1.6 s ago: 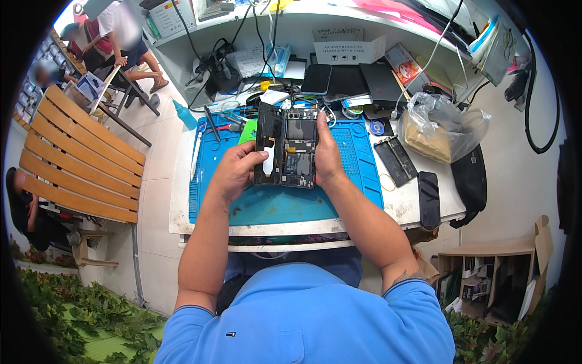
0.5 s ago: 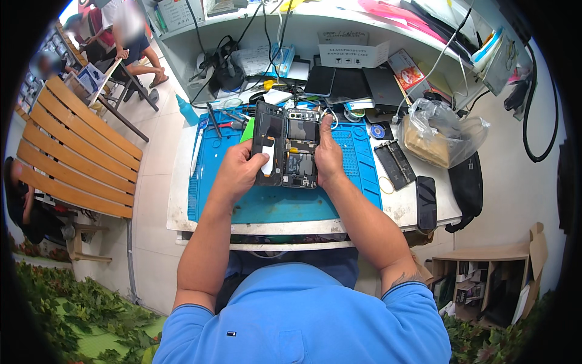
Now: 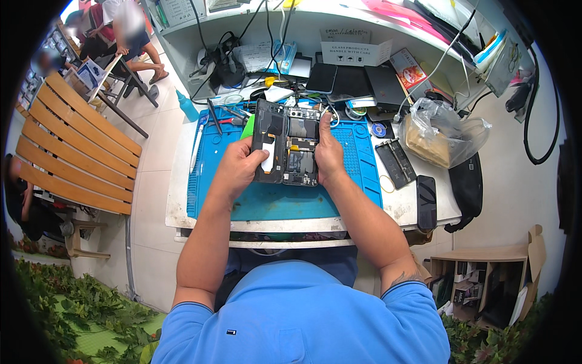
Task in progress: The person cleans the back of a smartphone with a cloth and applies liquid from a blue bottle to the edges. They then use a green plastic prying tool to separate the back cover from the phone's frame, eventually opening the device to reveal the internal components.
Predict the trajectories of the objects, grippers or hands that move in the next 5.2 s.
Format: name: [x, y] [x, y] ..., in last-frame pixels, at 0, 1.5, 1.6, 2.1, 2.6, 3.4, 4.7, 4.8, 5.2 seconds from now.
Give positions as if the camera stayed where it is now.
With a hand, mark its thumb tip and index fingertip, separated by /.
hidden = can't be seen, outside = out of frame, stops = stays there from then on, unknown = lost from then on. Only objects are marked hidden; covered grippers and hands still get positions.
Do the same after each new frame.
smartphone body with exposed internals: [302, 147] [294, 151] stops
black phone back cover: [268, 142] [258, 152] [258, 153] [258, 152] [259, 152] [257, 152] [260, 155] stops
left hand: [267, 153]/[275, 148] [273, 154]/[268, 139] [273, 154]/[268, 138] [273, 152]/[266, 136] [274, 152]/[266, 136] [271, 153]/[265, 137] [276, 157]/[271, 141] stops
right hand: [328, 114]/[297, 122] [282, 154]/[285, 133] [283, 153]/[285, 133] [283, 152]/[286, 132] [283, 152]/[286, 132] [290, 140]/[282, 133] [324, 116]/[268, 133] [329, 116]/[266, 136] [331, 117]/[265, 138]

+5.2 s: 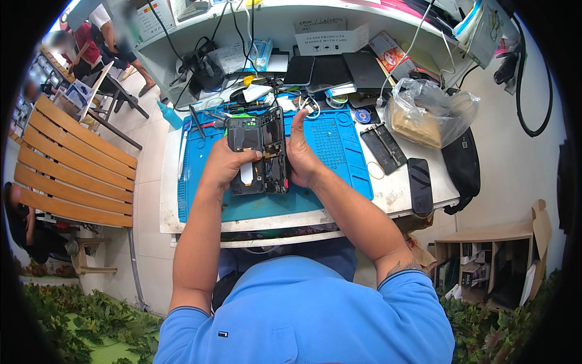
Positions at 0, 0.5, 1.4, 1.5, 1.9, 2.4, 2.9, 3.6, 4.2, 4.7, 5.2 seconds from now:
smartphone body with exposed internals: [275, 150] [277, 153] [278, 154] [277, 154] [278, 154] [278, 154] [279, 153] [280, 153] [284, 152] [282, 165] [286, 177]
black phone back cover: [246, 155] [246, 155] [244, 156] [244, 157] [244, 157] [245, 156] [244, 156] [245, 154] [248, 159] [250, 186] [260, 204]
left hand: [260, 156]/[256, 140] [260, 157]/[255, 140] [259, 156]/[254, 141] [258, 156]/[254, 141] [258, 156]/[256, 139] [260, 155]/[257, 139] [261, 154]/[256, 139] [260, 157]/[257, 143] [246, 150]/[250, 141] [245, 180]/[247, 166] [255, 202]/[247, 187]
right hand: [306, 108]/[246, 137] [266, 150]/[256, 147] [270, 157]/[260, 148] [270, 157]/[259, 146] [270, 156]/[259, 145] [269, 156]/[259, 144] [270, 153]/[263, 145] [269, 158]/[262, 151] [287, 110]/[263, 129] [282, 113]/[267, 146] [261, 146]/[277, 153]

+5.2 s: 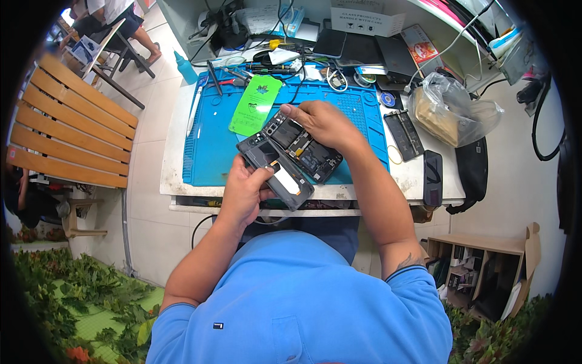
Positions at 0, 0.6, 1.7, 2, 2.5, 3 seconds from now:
black phone back cover: [275, 171] [276, 170] [276, 172] [279, 173] [276, 171] [282, 162]
left hand: [270, 168]/[262, 152] [274, 171]/[261, 149] [239, 163]/[248, 149] [236, 162]/[249, 147] [234, 157]/[247, 145] [238, 146]/[247, 136]
right hand: [284, 110]/[297, 121] [298, 208]/[306, 184] [310, 209]/[314, 194] [332, 189]/[335, 159] [327, 185]/[334, 159] [327, 181]/[336, 158]

